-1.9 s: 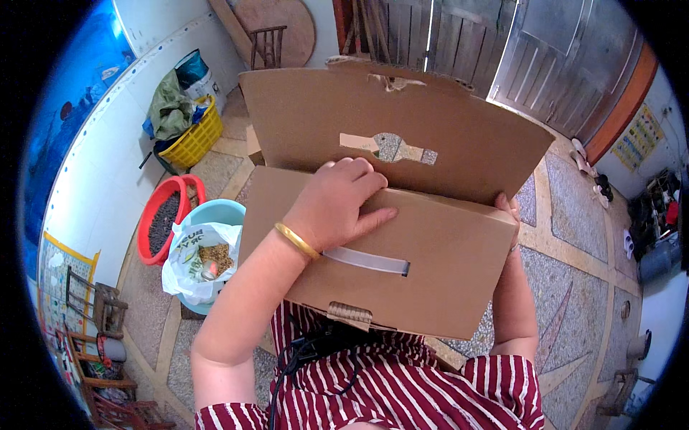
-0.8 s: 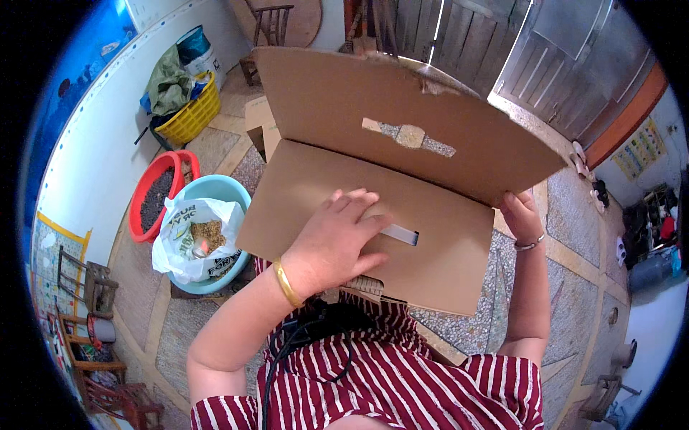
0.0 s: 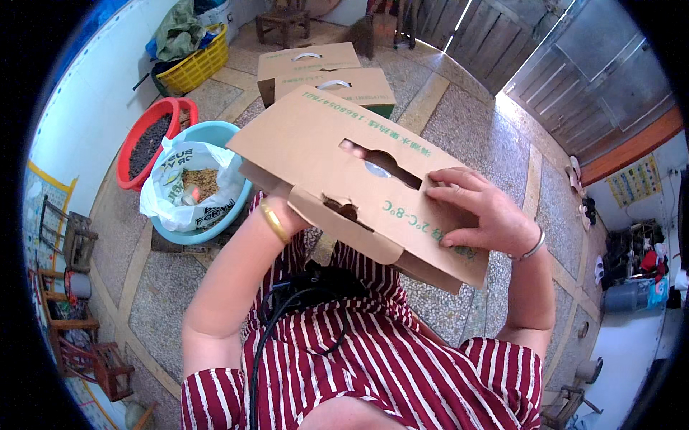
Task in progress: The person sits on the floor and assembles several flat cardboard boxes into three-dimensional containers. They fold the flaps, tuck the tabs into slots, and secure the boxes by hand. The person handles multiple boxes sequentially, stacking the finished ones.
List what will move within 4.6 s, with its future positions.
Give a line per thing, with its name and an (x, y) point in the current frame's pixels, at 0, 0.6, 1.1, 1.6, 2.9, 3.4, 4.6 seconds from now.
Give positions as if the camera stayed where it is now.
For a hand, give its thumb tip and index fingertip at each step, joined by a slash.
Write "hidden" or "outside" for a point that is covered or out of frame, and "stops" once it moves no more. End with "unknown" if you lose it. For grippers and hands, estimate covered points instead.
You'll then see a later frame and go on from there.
brown cardboard box with green print and white handle: (364, 188) (361, 192) (361, 188) (365, 187) (378, 184) (379, 184) (373, 187)
left hand: (352, 184)/(361, 159) (341, 219)/(342, 192) (336, 229)/(332, 190) (338, 240)/(342, 218) (360, 233)/(359, 208) (376, 225)/(358, 203) (341, 235)/(351, 226)
right hand: (445, 243)/(434, 190) (411, 251)/(403, 196) (403, 241)/(385, 195) (410, 235)/(399, 190) (429, 228)/(418, 185) (428, 228)/(419, 187) (413, 239)/(404, 198)

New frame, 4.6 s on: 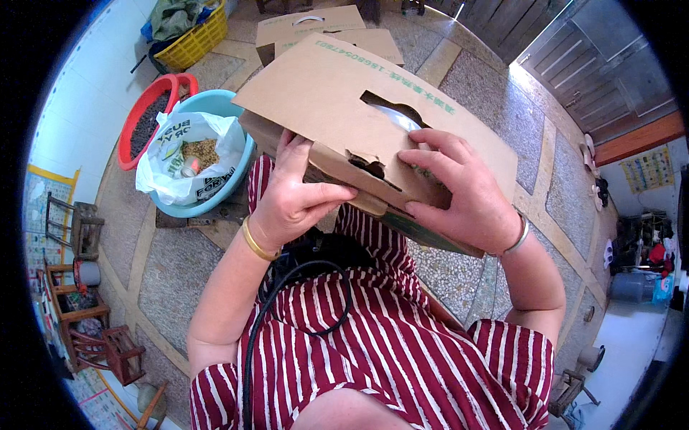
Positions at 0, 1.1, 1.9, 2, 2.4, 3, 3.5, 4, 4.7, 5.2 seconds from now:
brown cardboard box with green print and white handle: (377, 145) (369, 144) stops
left hand: (341, 199)/(352, 189) (329, 203)/(334, 192) (332, 204)/(335, 192) (330, 206)/(334, 193) (332, 192)/(334, 183) (327, 197)/(330, 188) (329, 191)/(334, 181) (335, 192)/(336, 179) (337, 185)/(334, 171) (340, 178)/(327, 168)
right hand: (422, 203)/(411, 157) (408, 203)/(397, 160) (355, 177)/(350, 146) (362, 184)/(352, 149) (374, 181)/(357, 147) (387, 200)/(374, 158) (390, 195)/(373, 152) (365, 177)/(360, 140) (363, 174)/(359, 158) (358, 165)/(349, 146)

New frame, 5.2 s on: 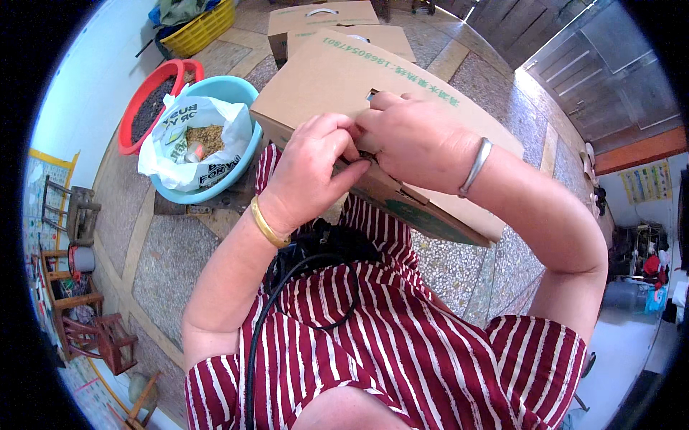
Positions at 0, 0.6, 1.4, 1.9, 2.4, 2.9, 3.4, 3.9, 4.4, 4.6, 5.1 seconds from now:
brown cardboard box with green print and white handle: (385, 135) (382, 137) (383, 139) (383, 137) (385, 135) (389, 138) (441, 122) (403, 77) (358, 9) stops
left hand: (359, 168)/(347, 157) (363, 156)/(353, 145) (353, 150)/(354, 144) (364, 180)/(369, 167) (366, 179)/(377, 162) (364, 184)/(374, 171) (406, 107)/(428, 83) (301, 57)/(301, 37) (296, 178)/(303, 173) (298, 179)/(305, 175) (303, 172)/(309, 170)
right hand: (376, 157)/(367, 137) (388, 140)/(379, 130) (391, 171)/(379, 134) (426, 124)/(423, 111) (408, 121)/(416, 116) (399, 127)/(413, 125) (493, 86)/(492, 98) (480, 34)/(473, 33) outside outside outside

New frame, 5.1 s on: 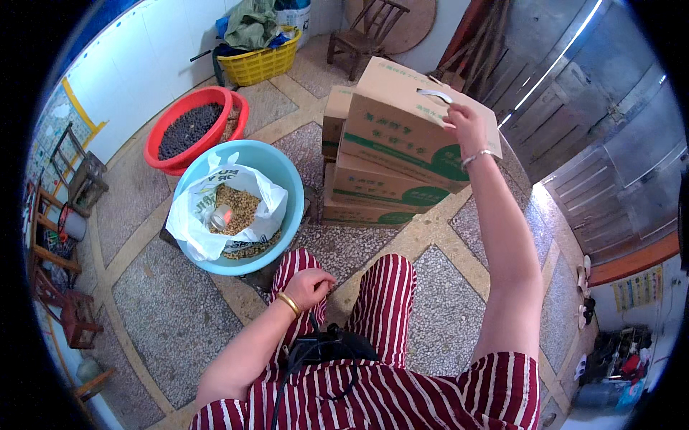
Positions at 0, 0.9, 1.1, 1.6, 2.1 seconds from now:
brown cardboard box with green print and white handle: (418, 125) (395, 112) (394, 106) (393, 117) (393, 117)
left hand: (327, 282)/(332, 281) (330, 283)/(335, 281) (326, 281)/(332, 281) (319, 277)/(327, 275) (274, 308)/(281, 302)
right hand: (449, 111)/(447, 107) (457, 133)/(484, 124) (458, 130)/(482, 116) (420, 253)/(423, 243) (432, 296)/(428, 290)

